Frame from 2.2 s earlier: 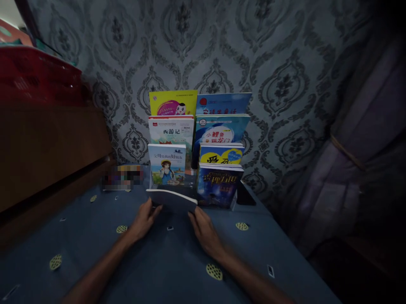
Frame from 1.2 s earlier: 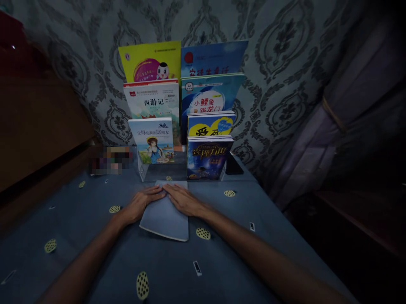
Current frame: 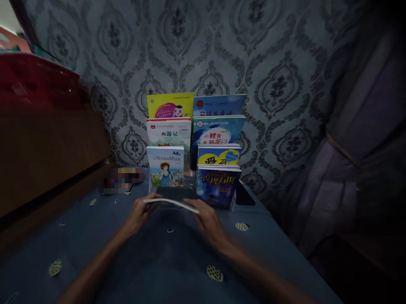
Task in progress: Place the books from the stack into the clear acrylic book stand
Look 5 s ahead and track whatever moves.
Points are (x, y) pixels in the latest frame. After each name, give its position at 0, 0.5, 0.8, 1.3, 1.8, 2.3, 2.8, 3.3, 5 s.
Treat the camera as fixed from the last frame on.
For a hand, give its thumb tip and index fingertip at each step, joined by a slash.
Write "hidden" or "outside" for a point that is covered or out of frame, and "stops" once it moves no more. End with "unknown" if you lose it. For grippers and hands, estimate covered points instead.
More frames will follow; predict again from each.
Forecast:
grey-blue notebook: (171, 203) (163, 160) (167, 159) (166, 168) (166, 168) (167, 167) (166, 169) (167, 170) (167, 166)
black and red folk culture book: (121, 180) (121, 180) (121, 180) (121, 180) (121, 180) (121, 180) (121, 180) (121, 180) (116, 201)
left hand: (159, 201)/(163, 200) (155, 165)/(154, 161) (157, 163)/(155, 158) (155, 170)/(151, 171) (153, 162)/(151, 161) (153, 162)/(153, 161) (153, 162)/(152, 163) (152, 166)/(152, 160) (131, 215)/(129, 214)
right hand: (192, 209)/(180, 200) (182, 165)/(175, 164) (183, 165)/(178, 162) (184, 171)/(180, 168) (185, 175)/(182, 165) (182, 176)/(181, 166) (183, 177)/(180, 163) (183, 179)/(182, 165) (183, 227)/(175, 222)

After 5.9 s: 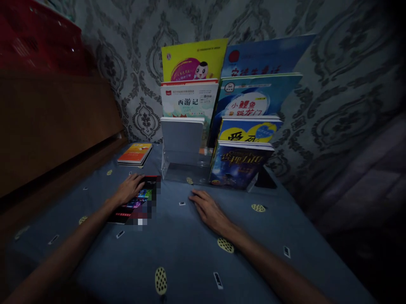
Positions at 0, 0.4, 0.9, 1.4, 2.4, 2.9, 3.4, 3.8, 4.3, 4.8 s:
black and red folk culture book: (136, 200) (148, 221) (198, 227) (204, 225) (205, 223) (206, 224) (206, 224) (206, 224) (203, 224) (187, 214)
left hand: (143, 182)/(146, 177) (157, 196)/(160, 188) (194, 200)/(194, 190) (197, 200)/(199, 190) (199, 200)/(204, 194) (198, 201)/(207, 195) (198, 202)/(207, 196) (199, 203)/(209, 198) (201, 204)/(209, 200) (211, 226)/(209, 205)
right hand: (195, 203)/(187, 198) (197, 206)/(186, 198) (216, 205)/(208, 195) (203, 217)/(199, 200) (214, 209)/(211, 196) (214, 210)/(212, 197) (214, 210)/(211, 197) (214, 210)/(212, 197) (215, 209)/(214, 194) (222, 210)/(213, 204)

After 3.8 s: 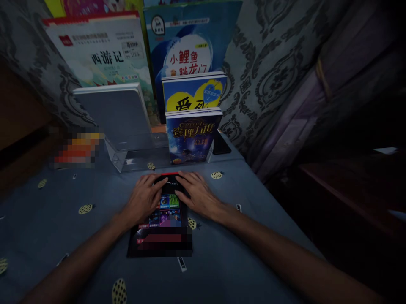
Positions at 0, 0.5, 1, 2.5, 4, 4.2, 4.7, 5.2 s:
black and red folk culture book: (161, 214) (158, 215) (139, 209) (138, 207) (147, 203) (148, 201) stops
left hand: (160, 189)/(169, 180) (161, 189)/(170, 181) (173, 209)/(170, 188) (171, 204)/(170, 188) (163, 196)/(162, 180) (164, 190)/(162, 176) (171, 233)/(172, 200) (166, 232)/(170, 207)
right hand: (176, 191)/(173, 178) (177, 189)/(174, 175) (181, 190)/(172, 186) (180, 194)/(170, 188) (172, 188)/(165, 179) (171, 179)/(164, 171) (171, 180)/(165, 172) (172, 201)/(165, 193)

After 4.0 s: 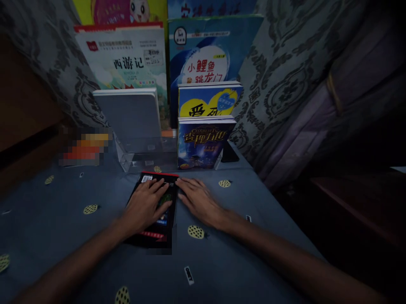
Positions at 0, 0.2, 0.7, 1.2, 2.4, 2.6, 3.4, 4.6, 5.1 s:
left hand: (169, 201)/(169, 185) (170, 195)/(168, 180) (177, 242)/(179, 206) (172, 240)/(176, 214) (171, 240)/(169, 232) (172, 237)/(170, 230) (168, 216)/(175, 212) (140, 183)/(150, 177) (140, 184)/(150, 177)
right hand: (179, 194)/(172, 184) (177, 185)/(171, 176) (177, 185)/(171, 176) (179, 207)/(171, 198) (185, 230)/(175, 227) (185, 230)/(174, 227) (181, 239)/(173, 242) (156, 232)/(148, 229) (130, 263)/(116, 247)

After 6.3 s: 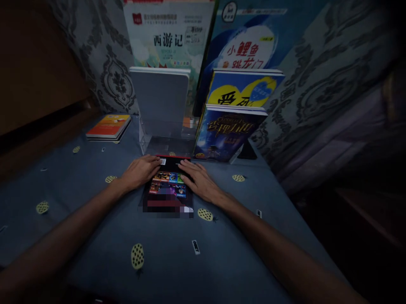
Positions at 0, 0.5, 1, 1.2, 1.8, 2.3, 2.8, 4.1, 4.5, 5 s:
black and red folk culture book: (169, 184) (170, 184) (171, 192) (175, 196) (176, 198) (175, 197) (174, 195) (187, 195) stops
left hand: (159, 167)/(163, 164) (173, 213)/(173, 197) (179, 221)/(171, 201) (185, 224)/(179, 199) (188, 217)/(188, 205) (189, 218)/(188, 206) (164, 188)/(164, 177) (190, 230)/(190, 206) (191, 229)/(194, 214) (192, 224)/(193, 210)
right hand: (181, 176)/(175, 165) (181, 177)/(176, 166) (188, 208)/(188, 195) (202, 211)/(191, 203) (219, 199)/(205, 189) (197, 219)/(194, 210) (202, 210)/(200, 209) (200, 184)/(197, 172) (199, 187)/(196, 173) (198, 192)/(197, 175)

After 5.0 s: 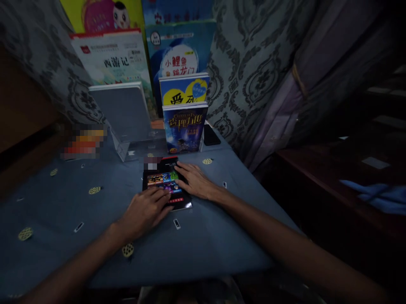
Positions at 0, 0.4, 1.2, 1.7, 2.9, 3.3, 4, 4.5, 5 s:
black and red folk culture book: (165, 183) (165, 186) (165, 180) (157, 149) (168, 187) stops
left hand: (171, 205)/(171, 195) (152, 175)/(150, 166) (155, 172)/(151, 158) (143, 158)/(146, 150) (151, 179)/(156, 170) (152, 178)/(155, 169) (160, 168)/(167, 164) (173, 166)/(183, 162) (175, 175)/(188, 175)
right hand: (174, 180)/(173, 167) (174, 184)/(173, 167) (172, 183)/(178, 150) (181, 158)/(175, 155) (164, 176)/(157, 169) (182, 166)/(177, 159) (184, 164)/(177, 154) stops

